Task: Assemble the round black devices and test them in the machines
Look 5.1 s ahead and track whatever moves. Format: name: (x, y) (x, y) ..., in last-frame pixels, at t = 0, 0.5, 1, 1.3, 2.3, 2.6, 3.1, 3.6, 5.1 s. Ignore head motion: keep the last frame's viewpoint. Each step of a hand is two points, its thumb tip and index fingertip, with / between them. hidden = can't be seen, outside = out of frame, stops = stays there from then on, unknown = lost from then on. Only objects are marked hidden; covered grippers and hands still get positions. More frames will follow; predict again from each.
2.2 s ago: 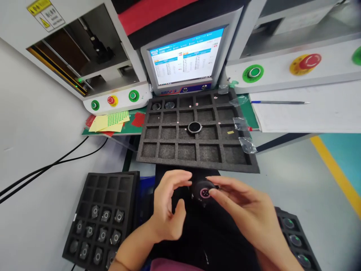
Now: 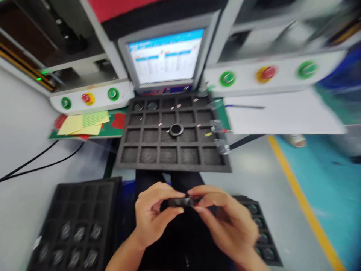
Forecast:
round black device: (180, 202) (190, 194) (160, 169) (170, 172) (181, 181) (182, 179) (186, 185) (161, 130) (168, 103)
round black device: (176, 129) (176, 129) (176, 129) (176, 129) (176, 129) (176, 129) (176, 129) (176, 129) (189, 161)
clear protective film: (223, 148) (223, 148) (223, 148) (221, 140) (193, 194) (194, 190) (190, 186) hidden hidden
left hand: (185, 207)/(186, 197) (187, 195)/(188, 195) (161, 163)/(164, 165) (172, 167)/(174, 169) (183, 180)/(187, 181) (170, 181)/(187, 178) (185, 190)/(187, 179) (165, 130)/(165, 127) (188, 151)/(193, 156)
right hand: (196, 200)/(200, 205) (212, 198)/(208, 204) (232, 139)/(247, 134) (225, 135)/(235, 131) (196, 191)/(208, 179) (193, 187)/(204, 178) (190, 187)/(208, 176) (222, 171)/(233, 168) (217, 188)/(217, 186)

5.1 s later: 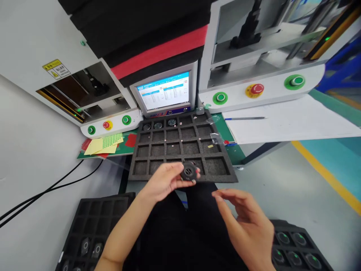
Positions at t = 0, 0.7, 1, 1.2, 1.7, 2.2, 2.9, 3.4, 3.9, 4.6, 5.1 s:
round black device: (189, 172) (185, 211) (184, 212) (185, 211) (165, 181) (163, 181) (173, 191) (177, 188) (182, 190) (199, 184) (204, 186)
clear protective film: (217, 139) (217, 139) (217, 139) (217, 139) (217, 139) (214, 139) (192, 208) (193, 204) (194, 196) (202, 192) (204, 193)
left hand: (187, 163)/(194, 168) (190, 218)/(193, 209) (191, 221)/(194, 211) (191, 220)/(195, 210) (167, 181)/(166, 178) (169, 179)/(169, 179) (178, 186)/(188, 189) (177, 191)/(192, 189) (189, 197)/(197, 192) (201, 190)/(207, 187) (205, 192)/(210, 188)
right hand: (215, 196)/(217, 195) (198, 216)/(205, 206) (202, 221)/(208, 209) (202, 217)/(206, 206) (227, 157)/(242, 149) (214, 136)/(229, 126) (196, 200)/(209, 185) (196, 196)/(210, 185) (198, 193)/(212, 184) (208, 191)/(222, 182) (220, 194)/(240, 184)

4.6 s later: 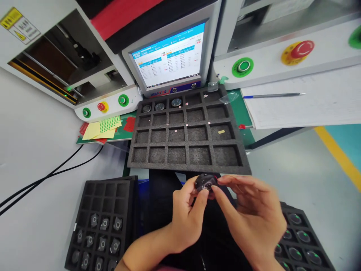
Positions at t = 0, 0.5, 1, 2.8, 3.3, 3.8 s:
round black device: (206, 183) (209, 184) (205, 174) hidden hidden (185, 109)
round black device: (95, 220) (95, 220) (95, 220) (94, 230) (94, 227) (144, 203)
clear protective film: (208, 186) (211, 186) (207, 176) hidden hidden hidden
left hand: (207, 186)/(214, 181) (212, 188)/(217, 182) (205, 176)/(207, 173) (95, 229)/(92, 230) (96, 222)/(93, 224) (146, 201)/(152, 195)
right hand: (216, 186)/(236, 179) (230, 191)/(263, 184) (230, 174)/(258, 169) unknown

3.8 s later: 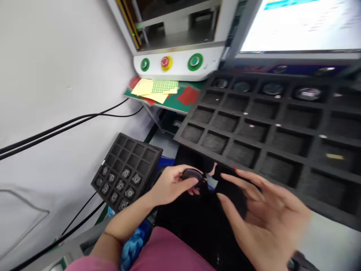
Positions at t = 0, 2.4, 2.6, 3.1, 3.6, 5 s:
round black device: (193, 178) (219, 174) (260, 191) (306, 211) (300, 215) (291, 226)
clear protective film: (195, 178) outside stops
left hand: (201, 178)/(201, 174) (218, 180)/(215, 175) (251, 200)/(259, 188) (264, 225)/(303, 200) (273, 240)/(301, 204) (274, 249)/(308, 225)
right hand: (222, 194)/(256, 182) (278, 211)/(325, 224) (270, 218)/(302, 224) (305, 230)/(314, 219) (285, 232)/(300, 206) (285, 243)/(306, 217)

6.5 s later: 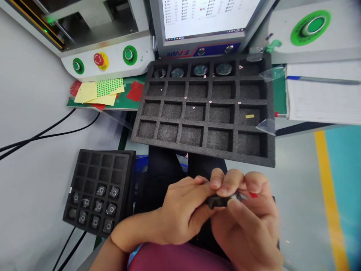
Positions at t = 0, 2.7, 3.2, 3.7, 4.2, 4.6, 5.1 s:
round black device: (225, 200) hidden hidden (184, 97) stops
round black device: (101, 190) (101, 190) (103, 196) (138, 181) (185, 181) (193, 170) (191, 164)
clear protective film: hidden hidden hidden (138, 181) (188, 185) (201, 200) (264, 97)
left hand: (223, 211)/(224, 196) (93, 193)/(90, 193) (103, 195)/(99, 196) (143, 182)/(139, 175) (192, 185)/(192, 178) (201, 179)/(196, 161) (197, 167)/(193, 156)

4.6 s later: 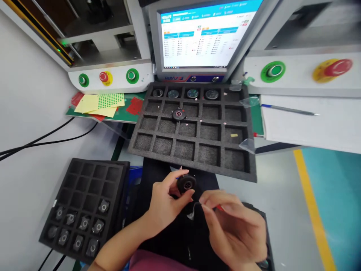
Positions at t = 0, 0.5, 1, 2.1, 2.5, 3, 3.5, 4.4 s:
round black device: (187, 183) (185, 177) (197, 178) (209, 212) (215, 232) (215, 233) (208, 231) (208, 210)
clear protective film: (193, 212) (246, 121) (250, 125) stops
left hand: (194, 193)/(190, 174) (191, 181)/(187, 170) (202, 184)/(203, 172) (214, 243)/(215, 192) (217, 253)/(227, 211) (210, 242)/(227, 216) (206, 241)/(226, 216) (215, 221)/(217, 224)
right hand: (212, 203)/(228, 206) (255, 109)/(260, 111) (230, 191)/(228, 198) (226, 226)/(228, 233) (226, 242)/(226, 248) (216, 239)/(226, 251) (210, 243)/(224, 246) (218, 208)/(206, 204)

